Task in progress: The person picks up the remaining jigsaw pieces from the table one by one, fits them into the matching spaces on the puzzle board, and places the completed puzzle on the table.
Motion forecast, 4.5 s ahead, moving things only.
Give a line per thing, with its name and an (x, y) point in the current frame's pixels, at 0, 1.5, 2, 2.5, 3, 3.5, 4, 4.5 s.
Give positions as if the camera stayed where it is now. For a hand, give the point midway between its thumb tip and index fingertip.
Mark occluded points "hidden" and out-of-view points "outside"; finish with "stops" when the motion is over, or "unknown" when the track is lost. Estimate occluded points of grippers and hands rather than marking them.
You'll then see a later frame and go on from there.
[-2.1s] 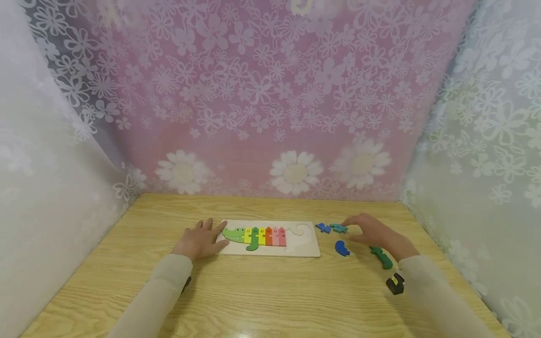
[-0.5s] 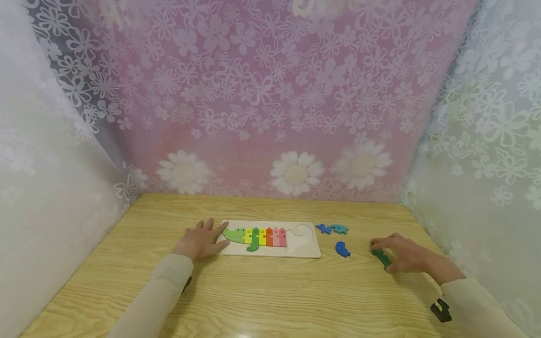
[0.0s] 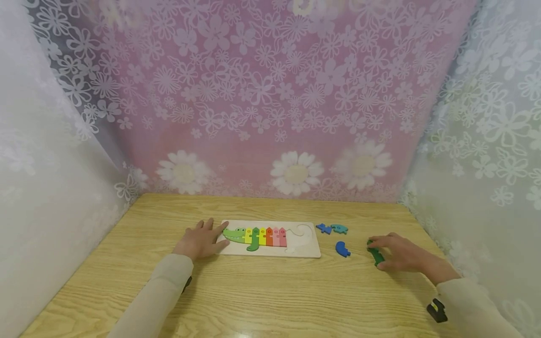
dark green leg puzzle piece: (376, 253) (350, 244) (342, 243) (333, 242) (320, 241) (313, 239) (310, 238) (306, 238)
right hand: (376, 258) (348, 246) (341, 245) (331, 243) (319, 241) (312, 241) (308, 240) (304, 239)

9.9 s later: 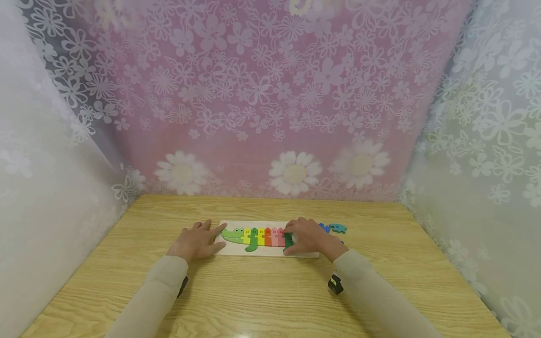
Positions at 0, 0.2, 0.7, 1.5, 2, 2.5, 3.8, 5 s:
blue notched puzzle piece: (325, 228) (325, 228) (325, 228) (325, 228) (324, 229) (323, 232) (315, 226) (302, 232)
right hand: (288, 243) (288, 243) (294, 239) (324, 230) (328, 230) (325, 232) (317, 227) (304, 234)

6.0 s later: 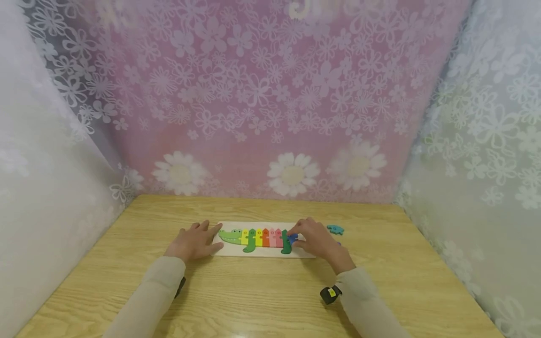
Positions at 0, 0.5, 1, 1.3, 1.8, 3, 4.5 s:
right hand: (295, 240) (294, 240) (293, 239) (294, 239) (297, 240) (297, 242) (332, 232)

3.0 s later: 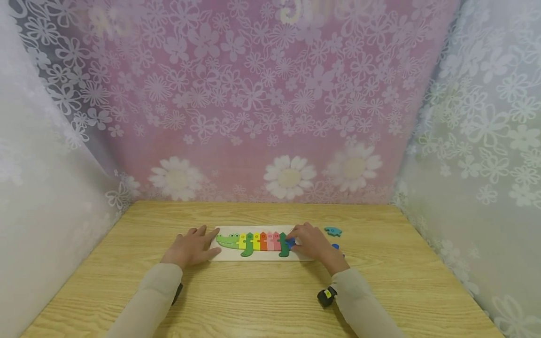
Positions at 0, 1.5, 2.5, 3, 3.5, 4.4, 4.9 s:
teal puzzle piece: (333, 231) (333, 231) (332, 231) (329, 236) (329, 236) (326, 231) (316, 228)
right hand: (294, 244) (329, 233) (331, 235) (330, 238) (331, 240) (326, 235) (317, 231)

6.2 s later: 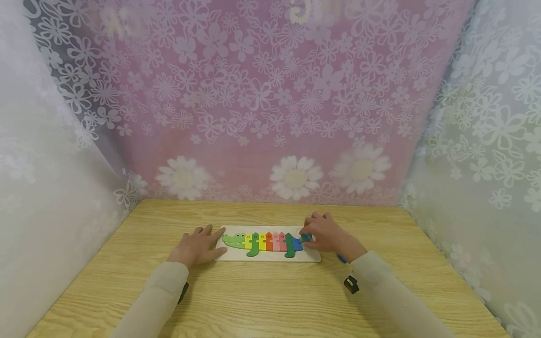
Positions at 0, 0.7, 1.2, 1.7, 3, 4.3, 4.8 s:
blue curved tail puzzle piece: (341, 258) hidden hidden hidden hidden (342, 252) (332, 242)
right hand: (307, 240) (307, 243) (307, 243) (306, 244) (307, 245) (344, 257) (335, 247)

